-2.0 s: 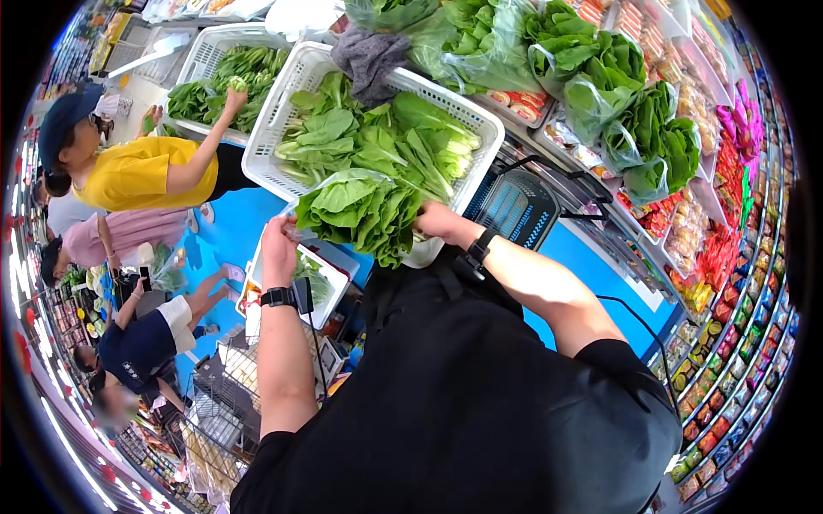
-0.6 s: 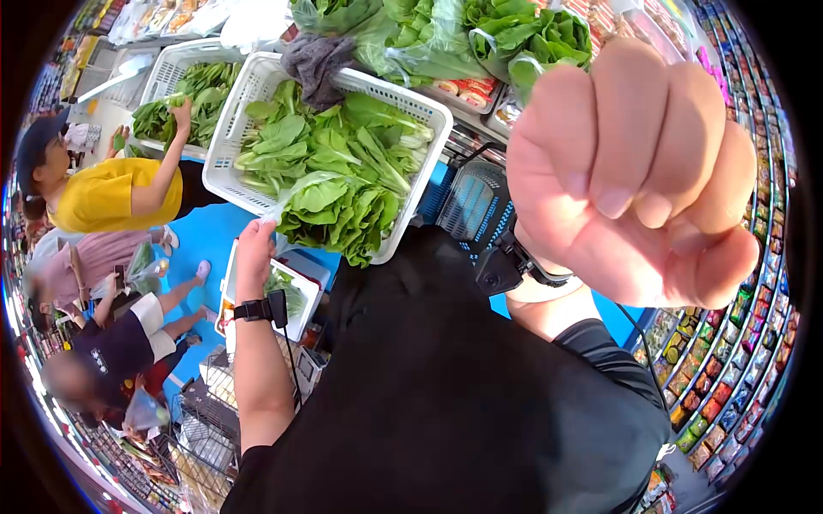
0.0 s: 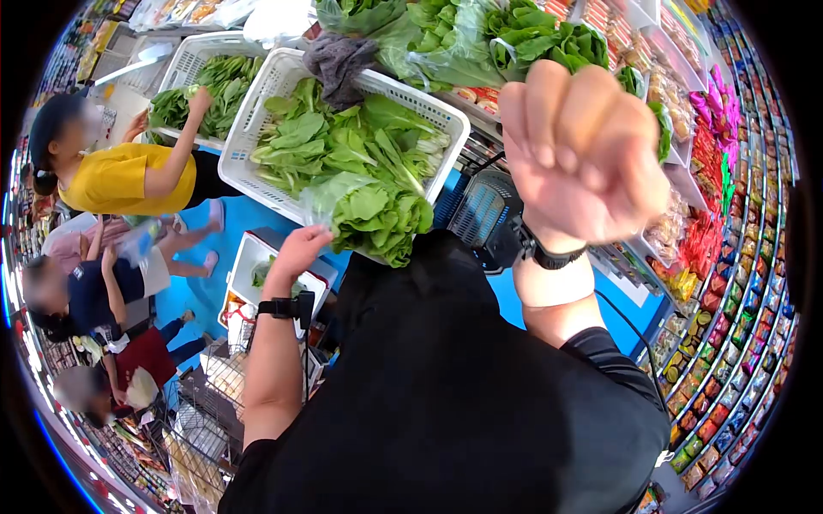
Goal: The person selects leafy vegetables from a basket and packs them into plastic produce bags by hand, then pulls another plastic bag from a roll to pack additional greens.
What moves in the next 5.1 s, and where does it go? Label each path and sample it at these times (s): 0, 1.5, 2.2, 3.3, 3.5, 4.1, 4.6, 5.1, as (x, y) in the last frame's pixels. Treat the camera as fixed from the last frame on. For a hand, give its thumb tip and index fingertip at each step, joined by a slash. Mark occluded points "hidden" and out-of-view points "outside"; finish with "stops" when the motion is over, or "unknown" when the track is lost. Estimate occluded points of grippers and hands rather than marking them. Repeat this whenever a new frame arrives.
clear plastic bag of leafy greens: (364, 213) (334, 212) (334, 212) (334, 212) (334, 212) (334, 212) (334, 212) (362, 221)
slender bok choy: hidden (378, 127) (377, 30) (319, 110) (342, 118) (403, 155) (399, 170) (401, 194)
left hand: (329, 232)/(328, 235) (313, 241)/(304, 229) (412, 165)/(409, 176) (356, 181)/(355, 150) (371, 190)/(373, 147) (352, 207)/(361, 191) (349, 219)/(360, 207) (341, 212)/(326, 202)
right hand: (647, 148)/(591, 180) (394, 156)/(395, 154) (353, 60)/(354, 61) (398, 144)/(376, 140) (402, 158)/(365, 150) (416, 164)/(399, 122) (427, 160)/(418, 132) (420, 202)/(412, 179)

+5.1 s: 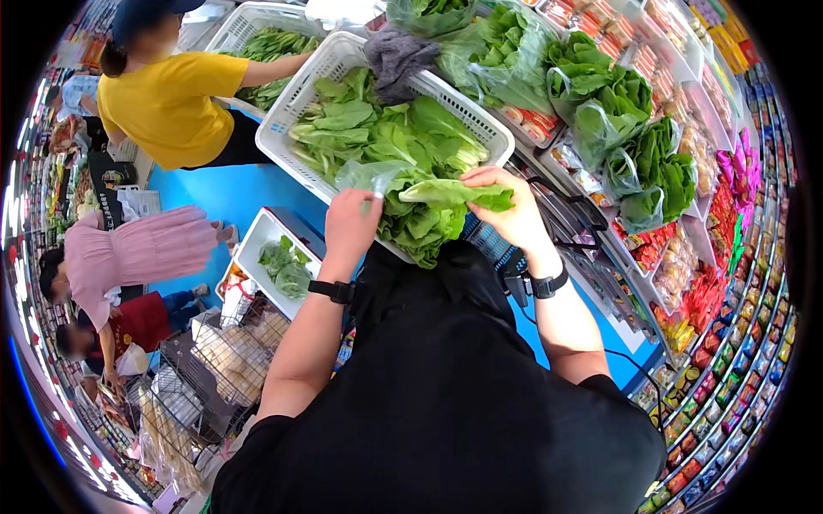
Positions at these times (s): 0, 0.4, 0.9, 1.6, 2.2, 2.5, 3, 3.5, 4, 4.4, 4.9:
clear plastic bag of leafy greens: (401, 215) (389, 190) (379, 188) (381, 187) (385, 188) (390, 187) (390, 200) (396, 215) stops
slender bok choy: (454, 194) (396, 227) (386, 215) (396, 194) (396, 197) (398, 197) hidden hidden hidden hidden hidden
left hand: (383, 201)/(369, 189) (358, 186)/(358, 190) (356, 197)/(354, 195) (355, 205)/(352, 203) (356, 199)/(355, 197) (364, 203)/(363, 200) (347, 177)/(347, 176) (388, 147)/(391, 142) (463, 155)/(473, 154) (471, 161)/(481, 159) (467, 152)/(472, 144)
right hand: (470, 205)/(468, 181) (414, 237)/(391, 215) (400, 215)/(375, 194) (369, 211)/(369, 198) (369, 200)/(373, 188) (364, 196)/(370, 180) (418, 200)/(420, 191) (461, 234)/(464, 232) (477, 297)/(476, 298) (482, 326)/(480, 325) (483, 293)/(483, 292)

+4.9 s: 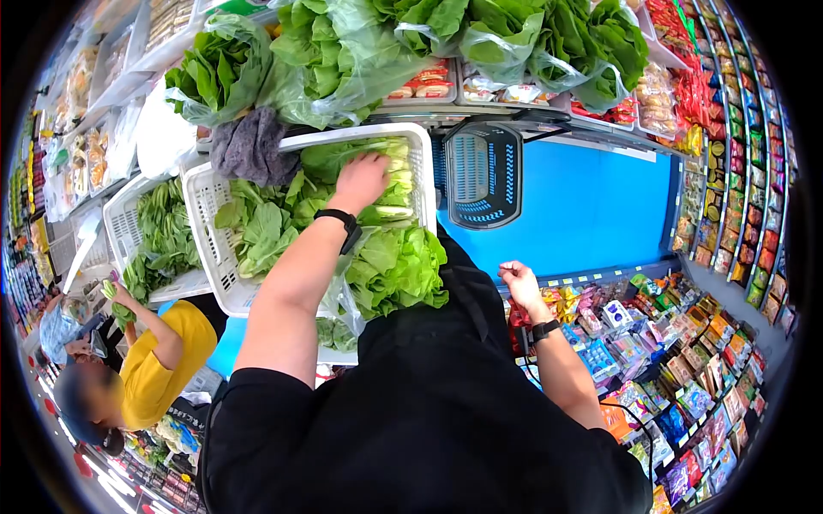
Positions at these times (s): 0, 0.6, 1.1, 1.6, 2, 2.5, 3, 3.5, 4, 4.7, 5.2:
large pale green bok choy: hidden hidden (349, 166) (331, 182) (256, 219) (269, 276) (247, 298) (266, 301) (303, 300) (418, 287) (446, 381)
single green leaf with white stalk: hidden hidden hidden hidden hidden hidden hidden (284, 216) (277, 204) (262, 180) (352, 230)
left hand: (387, 170)/(385, 157) (401, 152)/(401, 139) (387, 172)/(386, 173) (276, 210)/(273, 211) (240, 283)/(252, 276) (268, 339)/(289, 331) (284, 359)/(295, 342) (299, 380)/(296, 346) (269, 366)/(284, 348) (267, 337)/(276, 311) (312, 352)/(349, 332)
right hand: (501, 268)/(500, 264) (514, 278)/(513, 275) (509, 274)/(507, 271) (490, 275)/(489, 273) (485, 259)/(485, 256) (295, 348)/(301, 327) (285, 347)/(297, 339) (283, 358)/(282, 338) (308, 339)/(308, 327) (376, 332)/(360, 305) (390, 379)/(378, 364)

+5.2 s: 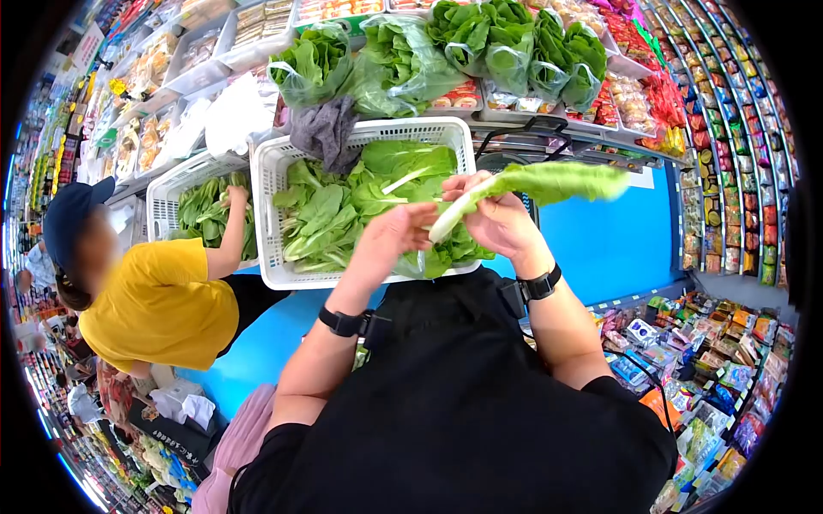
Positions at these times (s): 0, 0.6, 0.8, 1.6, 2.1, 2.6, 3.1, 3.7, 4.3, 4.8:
clear plastic bag of leafy greens: (435, 251) (435, 251) (435, 251) (435, 251) (429, 236) (414, 245) (415, 232) (400, 237) (404, 239) (408, 237)
large pale green bok choy: (527, 184) (463, 159) (468, 154) (467, 196) (511, 191) (498, 214) (491, 232) (454, 259) (436, 261) (431, 255)
left hand: (405, 205)/(433, 203) (406, 209)/(405, 192) (402, 212)/(399, 191) (383, 211)/(386, 207) (428, 243)/(403, 227) (391, 254)/(376, 244) (386, 237)/(384, 241) (397, 272)/(393, 277) (398, 272)/(401, 279) (387, 264)/(387, 271)
right hand: (483, 197)/(471, 187) (481, 201)/(472, 164) (505, 191)/(488, 158) (552, 171)/(501, 165) (542, 195)/(536, 176) (535, 211)/(508, 201) (531, 220)/(504, 217) (477, 250)/(465, 258) (464, 261)/(453, 257) (452, 251)/(435, 242)

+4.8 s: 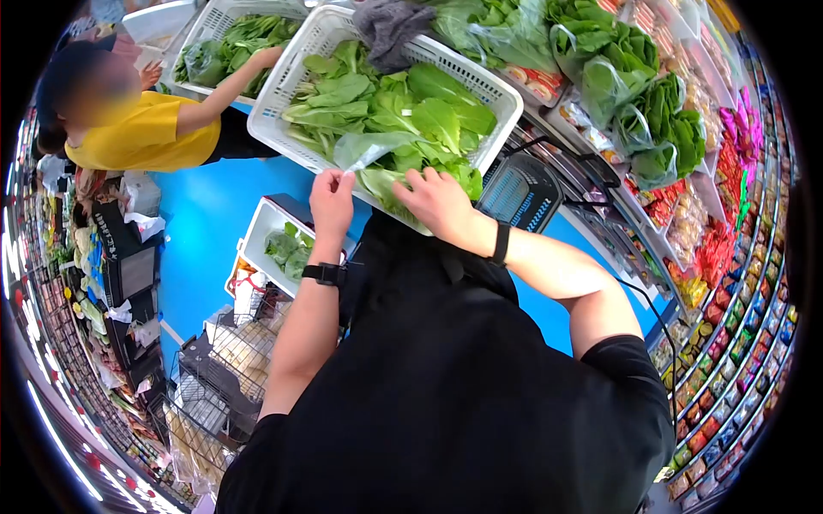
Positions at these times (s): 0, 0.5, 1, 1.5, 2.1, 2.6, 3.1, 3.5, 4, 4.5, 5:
large pale green bok choy: (392, 190) (411, 178) hidden hidden hidden hidden hidden hidden hidden hidden hidden
left hand: (349, 170)/(346, 178) (365, 180)/(359, 188) (365, 178)/(363, 176) (364, 175)/(358, 167) (363, 174)/(361, 170) (325, 118)/(319, 105) (296, 124)/(298, 110) (299, 101)/(300, 102) (311, 88)/(313, 80) (321, 72)/(323, 72) (318, 75)/(321, 66)
right hand: (415, 201)/(405, 181) (382, 192)/(378, 185) (384, 193)/(382, 187) (384, 203)/(380, 192) (478, 164)/(476, 152) (489, 181)/(492, 175) (475, 284)/(474, 283) (456, 237)/(457, 239) (461, 271)/(461, 270) (463, 260)/(464, 260) (464, 265)/(465, 265)

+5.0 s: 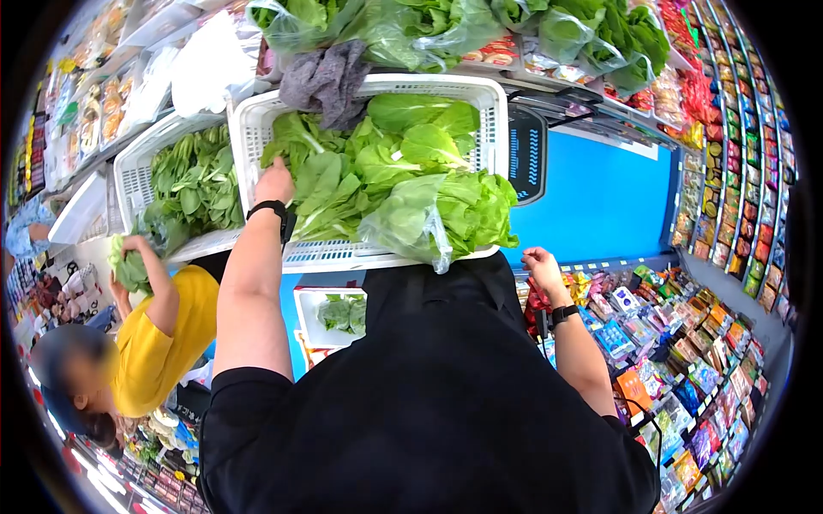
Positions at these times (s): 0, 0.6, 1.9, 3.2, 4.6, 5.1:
clear plastic bag of leafy greens: (437, 216) (437, 216) (437, 216) (437, 216) (463, 224) (442, 235)
broad-leaved bok choy: (316, 182) (318, 194) (444, 128) (546, 149) (553, 166) (520, 255)
left hand: (283, 173)/(277, 161) (285, 188)/(271, 188) (418, 238)/(387, 194) (538, 235)/(530, 206) (450, 241)/(429, 241) (428, 244)/(420, 247)
right hand: (524, 253)/(524, 252) (519, 246)/(518, 245) (415, 214)/(406, 199) (572, 188)/(574, 172) (564, 168)/(540, 149) (522, 252)/(499, 252)

